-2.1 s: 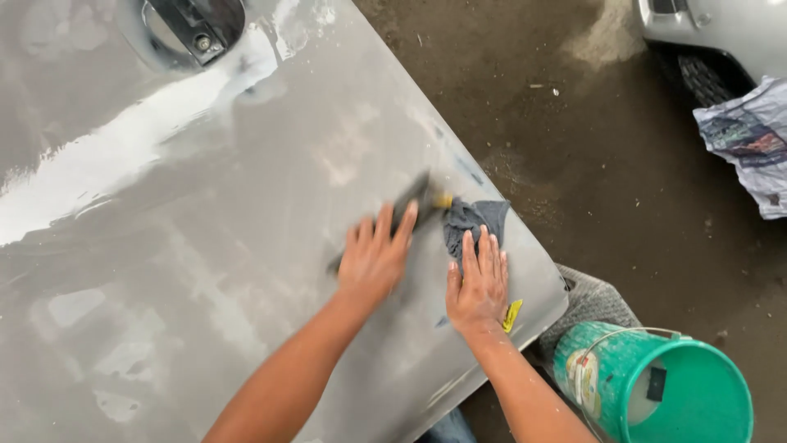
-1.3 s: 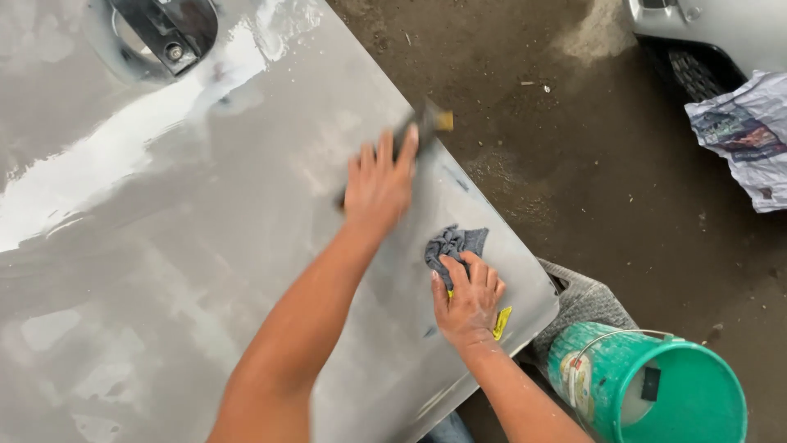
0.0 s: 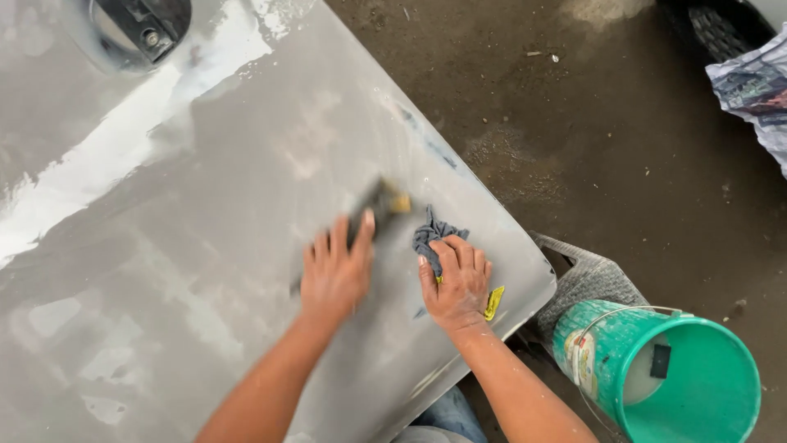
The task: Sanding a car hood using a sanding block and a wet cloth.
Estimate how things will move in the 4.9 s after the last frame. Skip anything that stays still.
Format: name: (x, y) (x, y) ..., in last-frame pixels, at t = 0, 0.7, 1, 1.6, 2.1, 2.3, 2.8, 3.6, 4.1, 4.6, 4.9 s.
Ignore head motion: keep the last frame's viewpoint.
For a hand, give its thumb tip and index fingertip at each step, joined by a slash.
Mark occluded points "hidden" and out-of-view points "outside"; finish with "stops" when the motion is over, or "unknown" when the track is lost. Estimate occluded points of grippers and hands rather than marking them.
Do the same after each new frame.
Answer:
long dark sanding block with yellow-backed sandpaper: (349, 239) (342, 383) (399, 301) (357, 361) (496, 220) (382, 341) (460, 205) (438, 195) (422, 241) (363, 346) (418, 184)
gray cloth with yellow trim: (443, 251) (521, 254) (504, 274) (497, 282) (500, 277) (503, 282) (506, 276) (503, 259) stops
left hand: (367, 252)/(368, 215) (359, 395)/(370, 360) (413, 322)/(430, 287) (365, 382)/(381, 350) (502, 244)/(524, 207) (390, 363)/(411, 330) (470, 226)/(486, 188) (450, 216)/(465, 176) (437, 257)/(455, 222) (372, 369)/(388, 337) (431, 204)/(444, 165)
right hand: (423, 259)/(434, 242) (505, 254)/(527, 239) (493, 281)/(516, 263) (490, 282)/(514, 266) (490, 281)/(512, 266) (501, 280)/(521, 268) (496, 275)/(525, 265) (487, 260)/(511, 239) stops

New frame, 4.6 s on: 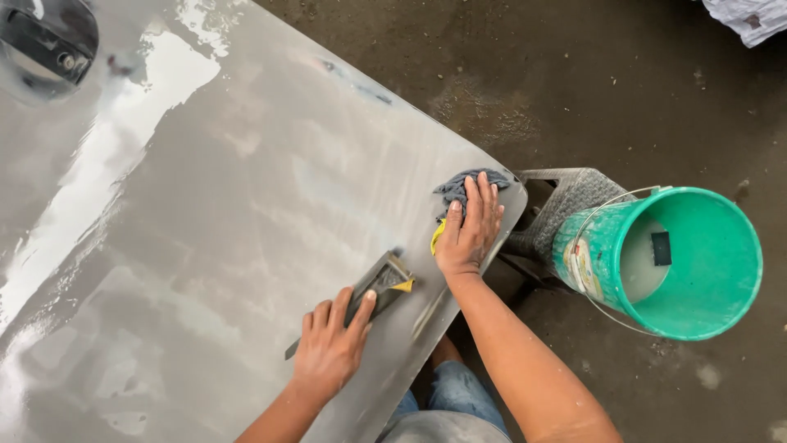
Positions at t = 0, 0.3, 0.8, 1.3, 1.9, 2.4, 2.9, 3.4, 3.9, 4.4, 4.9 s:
long dark sanding block with yellow-backed sandpaper: (350, 308) (365, 147) (358, 295) (354, 287) (306, 249) (303, 397) (306, 374) (266, 229) (277, 343) (264, 314) (187, 177)
gray cloth with yellow trim: (466, 199) (467, 197) (465, 199) (462, 203) (413, 252) (410, 235) (405, 227) (403, 225) (363, 185) (364, 191) (357, 192)
left hand: (365, 329)/(371, 293) (382, 163)/(382, 121) (375, 313)/(380, 278) (372, 304)/(375, 268) (328, 261)/(318, 224) (312, 417)/(326, 383) (328, 385)/(322, 354) (291, 242)/(274, 207) (288, 360)/(292, 323) (284, 320)/(273, 288) (213, 183)/(186, 146)
right hand: (455, 201)/(469, 178) (455, 203)/(468, 179) (453, 202)/(465, 178) (452, 204)/(465, 180) (401, 262)/(411, 234) (395, 246)/(409, 214) (388, 242)/(401, 209) (385, 239)/(399, 203) (343, 206)/(359, 165) (345, 213)/(357, 172) (341, 215)/(353, 173)

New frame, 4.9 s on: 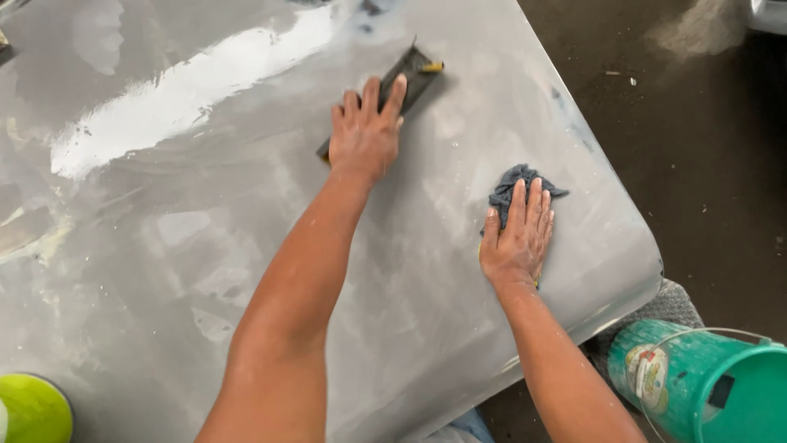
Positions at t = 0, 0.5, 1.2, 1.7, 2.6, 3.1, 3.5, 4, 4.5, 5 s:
long dark sanding block with yellow-backed sandpaper: (380, 106) (349, 293) (346, 319) (359, 158) (360, 292) (424, 105) (384, 285) (398, 162) (381, 125) (368, 317)
left hand: (396, 123)/(401, 79) (364, 309)/(373, 278) (360, 332)/(367, 299) (376, 174)/(374, 130) (377, 307)/(381, 271) (440, 123)/(444, 78) (396, 299)/(408, 266) (411, 179)/(421, 136) (396, 143)/(403, 100) (383, 337)/(392, 301)

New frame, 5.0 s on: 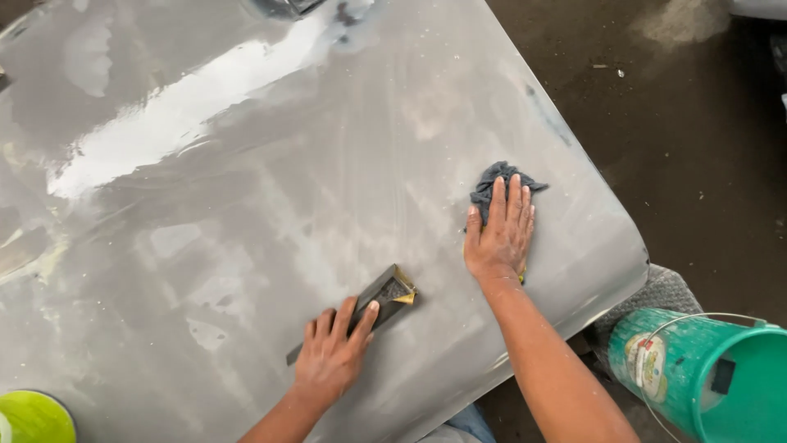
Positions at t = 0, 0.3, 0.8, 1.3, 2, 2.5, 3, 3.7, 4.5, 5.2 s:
long dark sanding block with yellow-backed sandpaper: (352, 316) (376, 111) (343, 393) (458, 251) (326, 167) (308, 335) (284, 325) (298, 334) (359, 236) (369, 181)
gray cloth with yellow trim: (502, 196) (497, 195) (498, 194) (568, 256) (380, 337) (435, 86) (423, 53) (448, 147) (476, 221) (478, 216)
left hand: (367, 335)/(374, 299) (396, 121)/(395, 76) (356, 407)/(371, 376) (468, 277)/(487, 244) (347, 176)/(340, 135) (329, 341)/(312, 311) (305, 328)/(276, 304) (312, 341)/(293, 312) (373, 251)/(382, 216) (383, 202)/(391, 162)
right hand: (473, 210)/(504, 179) (468, 208)/(497, 178) (488, 209)/(505, 177) (555, 266)/(589, 252) (373, 374)/(362, 338) (395, 124)/(421, 71) (411, 82)/(415, 36) (439, 172)/(437, 139) (444, 247)/(467, 209) (447, 243)/(470, 205)

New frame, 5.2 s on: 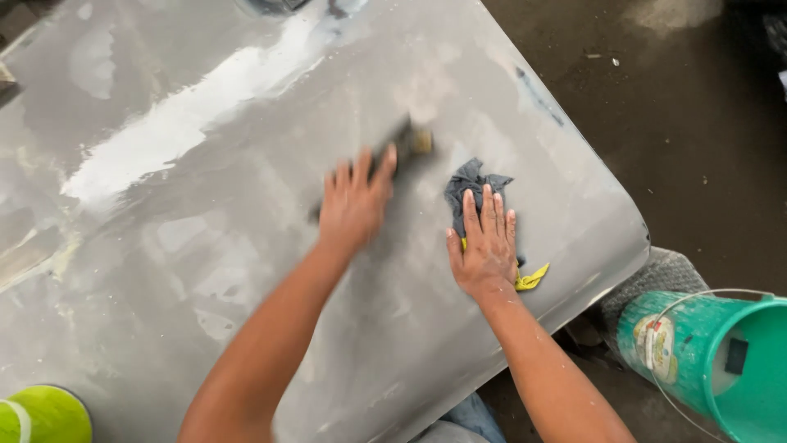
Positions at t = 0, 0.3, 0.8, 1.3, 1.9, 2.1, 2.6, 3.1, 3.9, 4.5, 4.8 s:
long dark sanding block with yellow-backed sandpaper: (368, 174) (351, 233) (354, 233) (420, 82) (437, 94) (438, 91) (360, 133) (334, 291) (347, 284) (374, 229) (391, 153)
gray cloth with yellow trim: (478, 202) (478, 201) (481, 204) (478, 202) (474, 219) (474, 219) (481, 214) stops
left hand: (383, 194)/(388, 154) (366, 248)/(375, 217) (368, 251)/(378, 216) (437, 105)/(442, 64) (454, 111)/(462, 70) (455, 105)/(463, 61) (376, 154)/(384, 113) (347, 311)/(358, 278) (364, 289)/(370, 256) (388, 243)/(395, 209) (402, 171)/(414, 132)
right hand: (449, 231)/(469, 191) (450, 229)/(473, 191) (452, 232)/(473, 195) (452, 230)/(471, 201) (452, 237)/(465, 220) (452, 237)/(465, 220) (449, 234)/(460, 201) stops

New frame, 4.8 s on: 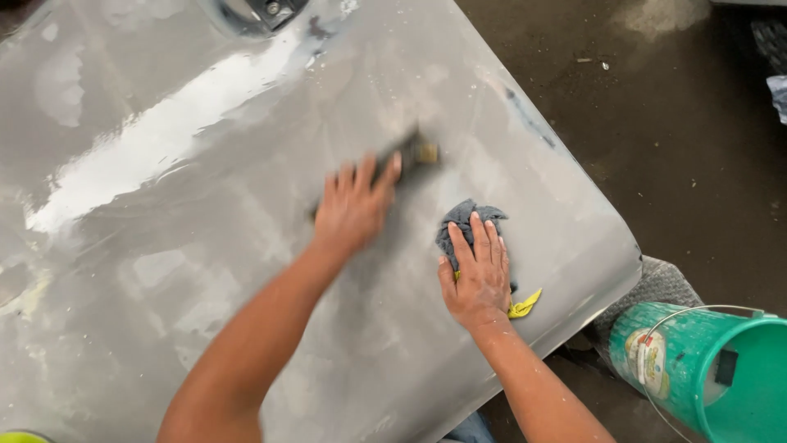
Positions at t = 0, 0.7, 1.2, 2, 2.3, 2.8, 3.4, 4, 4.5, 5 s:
long dark sanding block with yellow-backed sandpaper: (373, 178) (372, 226) (376, 212) (401, 218) (380, 128) (313, 346) (272, 408) (272, 402) (328, 436) (518, 287)
gray cloth with yellow trim: (471, 239) (474, 241) (469, 239) (468, 250) (464, 250) (440, 78) (438, 166) (404, 401) (426, 409) (536, 315)
left hand: (385, 197)/(396, 156) (386, 245)/(396, 212) (392, 223)/(400, 187) (414, 239)/(427, 205) (396, 147)/(403, 106) (333, 357)/(321, 325) (295, 404)/(267, 385) (295, 402)/(272, 376) outside/(352, 427) (514, 301)/(553, 281)
right hand: (445, 259)/(454, 225) (445, 264)/(455, 227) (447, 262)/(456, 231) (448, 269)/(455, 243) (444, 270)/(450, 243) (406, 107)/(425, 55) (422, 200)/(420, 167) (406, 425)/(395, 403) (396, 418)/(434, 399) (522, 312)/(553, 305)

